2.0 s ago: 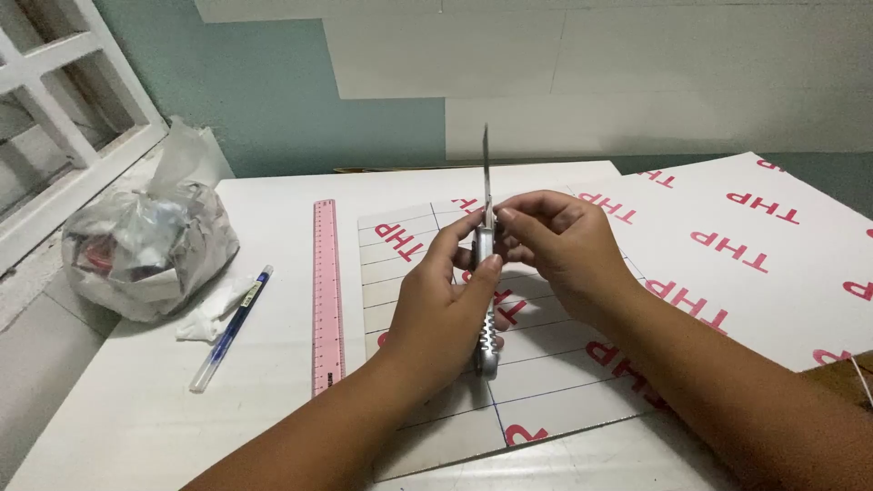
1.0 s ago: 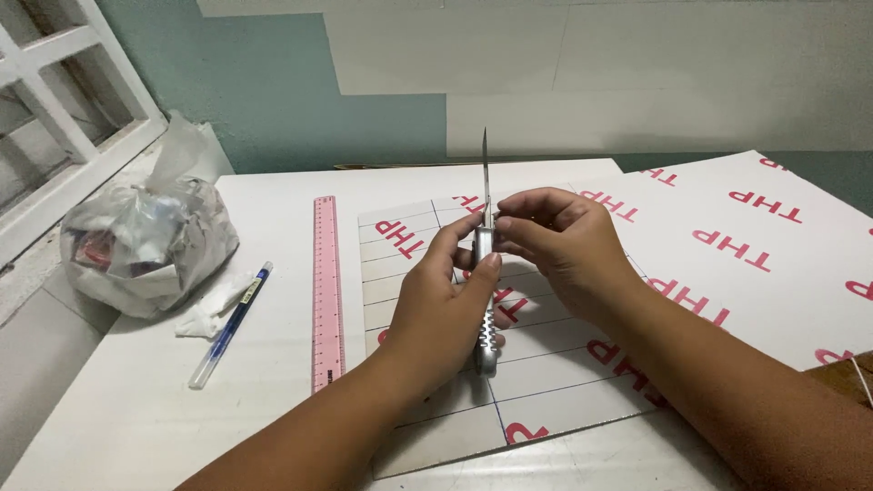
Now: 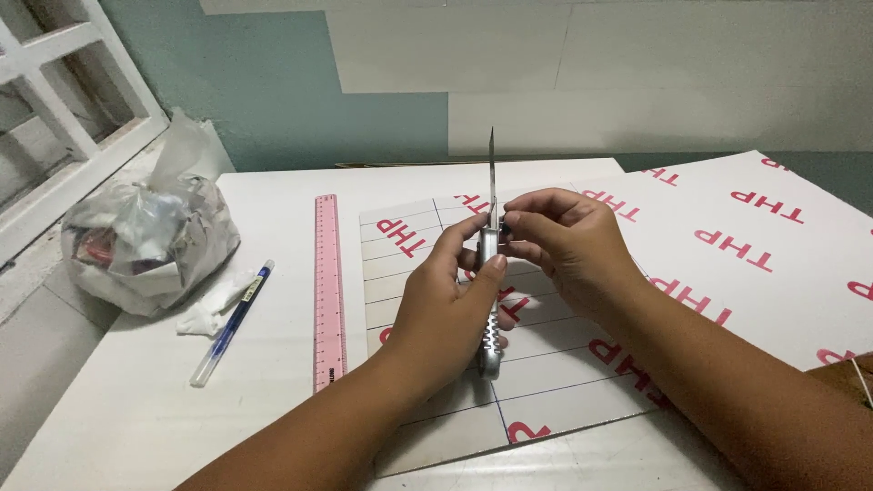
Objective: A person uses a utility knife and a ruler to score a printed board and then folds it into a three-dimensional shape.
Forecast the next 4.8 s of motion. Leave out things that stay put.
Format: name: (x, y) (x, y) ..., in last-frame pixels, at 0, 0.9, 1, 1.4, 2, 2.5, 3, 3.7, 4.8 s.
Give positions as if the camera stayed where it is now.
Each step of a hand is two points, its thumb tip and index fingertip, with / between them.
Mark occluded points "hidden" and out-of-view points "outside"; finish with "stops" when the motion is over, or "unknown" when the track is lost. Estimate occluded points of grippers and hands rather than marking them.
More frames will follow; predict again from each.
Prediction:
silver and teal utility knife: (490, 258) (493, 259) (492, 257) (489, 258) (486, 258) (482, 259) (476, 254) (483, 257) (456, 252)
left hand: (499, 259)/(485, 222) (498, 259)/(487, 224) (500, 259)/(487, 221) (498, 258)/(485, 224) (496, 256)/(483, 224) (490, 252)/(480, 224) (478, 248)/(472, 223) (482, 250)/(475, 224) (460, 229)/(454, 205)
right hand: (505, 212)/(506, 207) (511, 207)/(505, 216) (509, 208)/(505, 211) (508, 228)/(507, 213) (500, 219)/(502, 212) (498, 218)/(496, 211) (497, 220)/(499, 202) (499, 218)/(497, 208) (468, 249)/(465, 233)

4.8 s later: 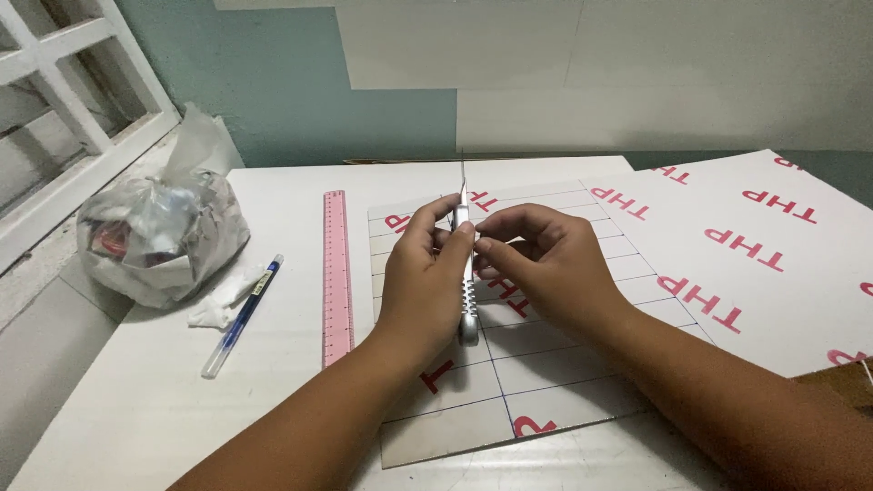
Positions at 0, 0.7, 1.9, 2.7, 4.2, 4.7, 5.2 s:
silver and teal utility knife: (465, 248) (467, 232) (470, 220) (502, 214) (481, 232) (493, 229) (485, 237)
left hand: (469, 225)/(463, 201) (443, 205)/(439, 191) (468, 233)/(460, 188) (497, 230)/(493, 169) (482, 229)/(472, 184) (492, 233)/(489, 186) (481, 232)/(474, 191)
right hand: (477, 245)/(474, 230) (478, 240)/(473, 212) (483, 238)/(491, 249) (517, 234)/(491, 274) (504, 236)/(496, 285) (510, 231)/(495, 288) (498, 233)/(499, 291)

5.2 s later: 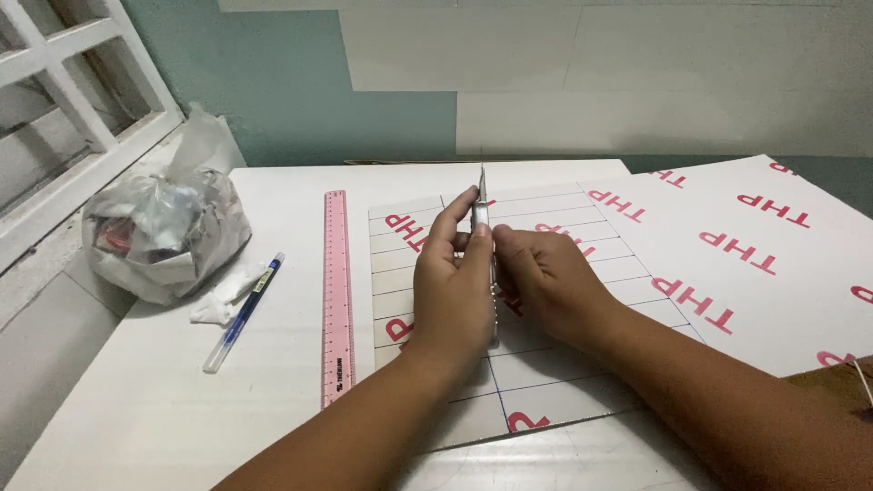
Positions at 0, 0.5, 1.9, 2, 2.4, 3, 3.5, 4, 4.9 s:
silver and teal utility knife: (484, 236) (475, 256) (478, 249) (489, 250) (480, 247) (486, 246) (503, 252) (505, 237) (517, 233)
left hand: (480, 231)/(473, 191) (464, 226)/(464, 208) (469, 223)/(461, 196) (482, 223)/(466, 193) (470, 219)/(462, 196) (477, 226)/(468, 204) (498, 233)/(487, 203) (510, 230)/(486, 185) (537, 247)/(508, 179)
right hand: (497, 232)/(497, 289) (490, 249)/(487, 224) (493, 245)/(487, 254) (500, 230)/(493, 267) (500, 236)/(496, 241) (503, 224)/(503, 261) (518, 219)/(515, 276) (525, 205)/(514, 273) (531, 210)/(520, 204)

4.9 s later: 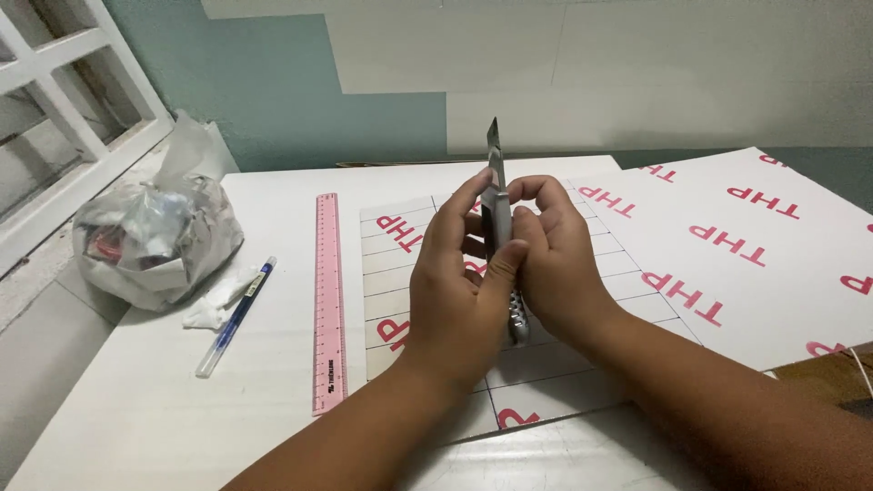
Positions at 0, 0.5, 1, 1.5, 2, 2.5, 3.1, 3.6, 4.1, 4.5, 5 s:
silver and teal utility knife: (501, 232) (464, 213) (492, 220) (486, 225) (483, 222) (484, 229) (491, 250) (476, 180) (503, 198) (497, 196) (495, 201)
pink plastic ruler: (329, 296) (329, 296) (328, 299) (342, 250) (339, 241) (318, 251) (449, 303) (454, 310) (453, 322) stops
left hand: (519, 246)/(489, 179) (474, 196)/(429, 156) (353, 236)/(320, 213) (331, 203)/(313, 190) (333, 174)/(313, 156) (333, 154)/(321, 128) (418, 225)/(402, 193) (450, 269)/(430, 223) (462, 302)/(431, 231) (456, 311)/(431, 231) (457, 313)/(431, 229)
right hand: (514, 209)/(503, 203) (475, 231)/(452, 215) (464, 241)/(472, 236) (463, 243)/(470, 239) (465, 245)/(467, 241) (469, 247)/(471, 246) (476, 268)/(491, 230) (477, 197)/(468, 148) (475, 179)/(474, 176) (473, 180)/(472, 185) (467, 190)/(467, 184)

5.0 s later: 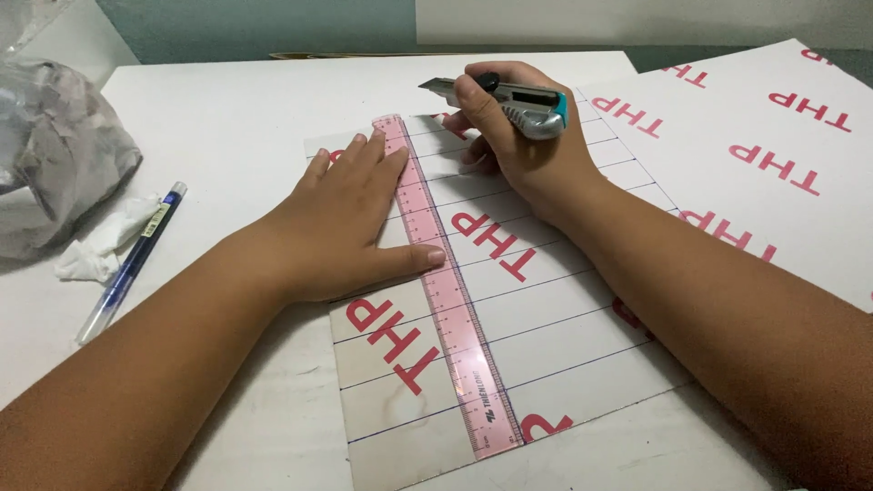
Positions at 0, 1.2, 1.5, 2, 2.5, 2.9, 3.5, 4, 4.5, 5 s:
silver and teal utility knife: (498, 104) (496, 110) (464, 137) (484, 86) (458, 109) (455, 116) (452, 122) (446, 129) (442, 135) (441, 136)
left hand: (444, 260)/(406, 149) (444, 259)/(399, 149) (446, 256)/(400, 150) (445, 259)/(397, 161) (449, 258)/(399, 162) (445, 259)/(398, 162) (446, 257)/(399, 163) (450, 275)/(399, 162) (447, 282)/(402, 149) (444, 283)/(401, 147)
right hand: (461, 84)/(456, 80) (453, 118)/(452, 83) (432, 143)/(427, 100) (458, 98)/(454, 54) (431, 122)/(428, 78) (429, 124)/(430, 90) (429, 141)/(429, 99) (425, 149)/(424, 103) stops

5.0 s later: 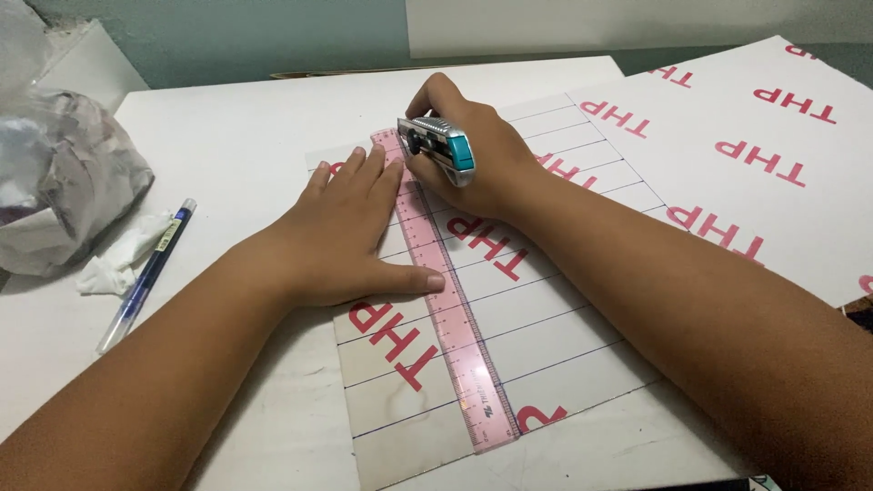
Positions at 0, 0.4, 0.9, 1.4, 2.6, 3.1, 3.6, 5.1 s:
silver and teal utility knife: (435, 145) (436, 148) (438, 153) (449, 148) (471, 176) (500, 226) (539, 295) outside
pink plastic ruler: (436, 280) (440, 277) (442, 279) (441, 280) (437, 265) stops
right hand: (414, 160)/(417, 119) (419, 162)/(416, 127) (425, 174)/(415, 126) (434, 165)/(415, 126) (453, 207)/(431, 170) (472, 258)/(454, 203) (512, 313)/(484, 263) outside/(559, 434)

